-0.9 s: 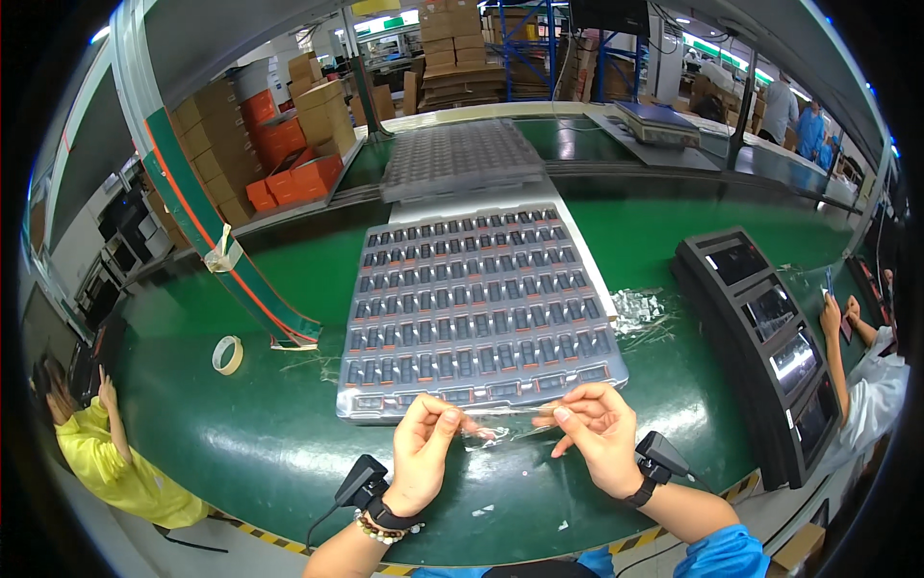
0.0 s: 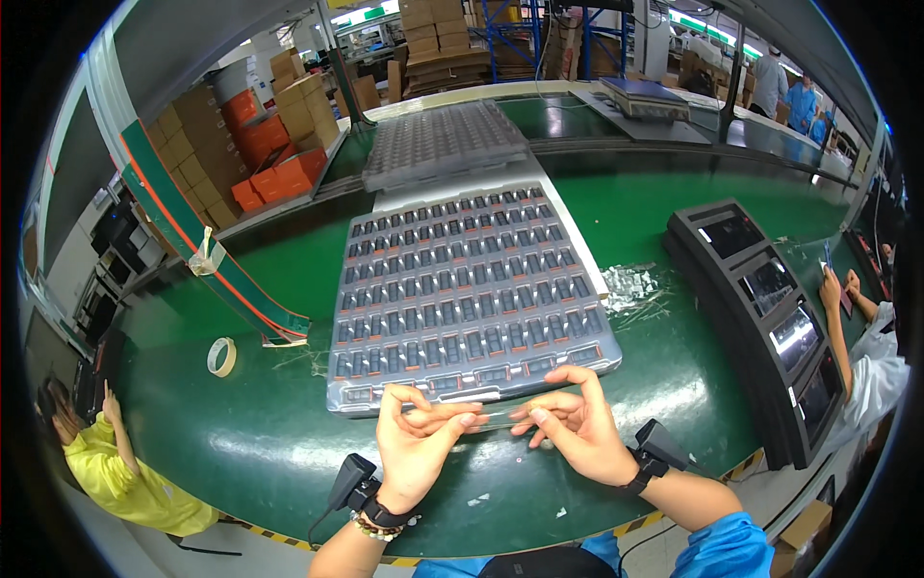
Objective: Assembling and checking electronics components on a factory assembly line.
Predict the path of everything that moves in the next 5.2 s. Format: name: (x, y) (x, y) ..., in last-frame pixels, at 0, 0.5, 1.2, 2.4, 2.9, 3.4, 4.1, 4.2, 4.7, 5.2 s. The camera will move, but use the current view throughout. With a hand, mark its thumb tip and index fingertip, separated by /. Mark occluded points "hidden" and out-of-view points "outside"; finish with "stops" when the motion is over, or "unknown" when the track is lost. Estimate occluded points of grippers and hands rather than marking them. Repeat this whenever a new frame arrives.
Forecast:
clear adhesive tape strip: (500, 419) (512, 426) (499, 416) (470, 433) (488, 409) (505, 418) (551, 424) (533, 436) (526, 445) (514, 454)
left hand: (465, 415)/(424, 402) (462, 419)/(422, 406) (453, 416)/(418, 408) (445, 414)/(410, 394) (437, 408)/(407, 382) (445, 403)/(411, 384) (418, 424)/(416, 380) (486, 452)/(480, 419) (511, 451)/(505, 440) (502, 449)/(494, 442)
right hand: (538, 415)/(546, 382) (534, 436)/(531, 377) (539, 410)/(542, 383) (525, 419)/(523, 387) (529, 405)/(527, 392) (557, 415)/(561, 372) (584, 381)/(565, 370) (563, 397)/(545, 383) (542, 436)/(526, 395) (511, 469)/(507, 448)

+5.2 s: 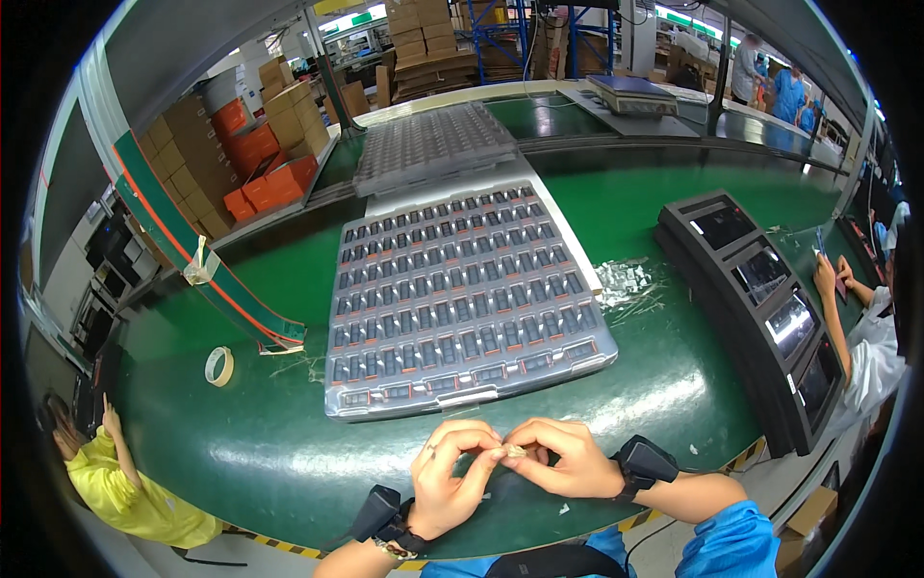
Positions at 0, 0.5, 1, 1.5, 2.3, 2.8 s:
clear adhesive tape strip: (511, 452) (506, 428) (524, 469) (518, 452) (511, 446) (517, 429)
left hand: (499, 447)/(491, 441) (496, 436)/(490, 429) (499, 465)/(496, 453) (511, 463)/(512, 441) (500, 451)/(503, 449) (505, 450)/(499, 415)
right hand: (509, 467)/(505, 447) (519, 441)/(519, 425) (536, 462)/(533, 454) (530, 460)/(529, 450) (517, 457)/(514, 437) (527, 436)/(526, 415)

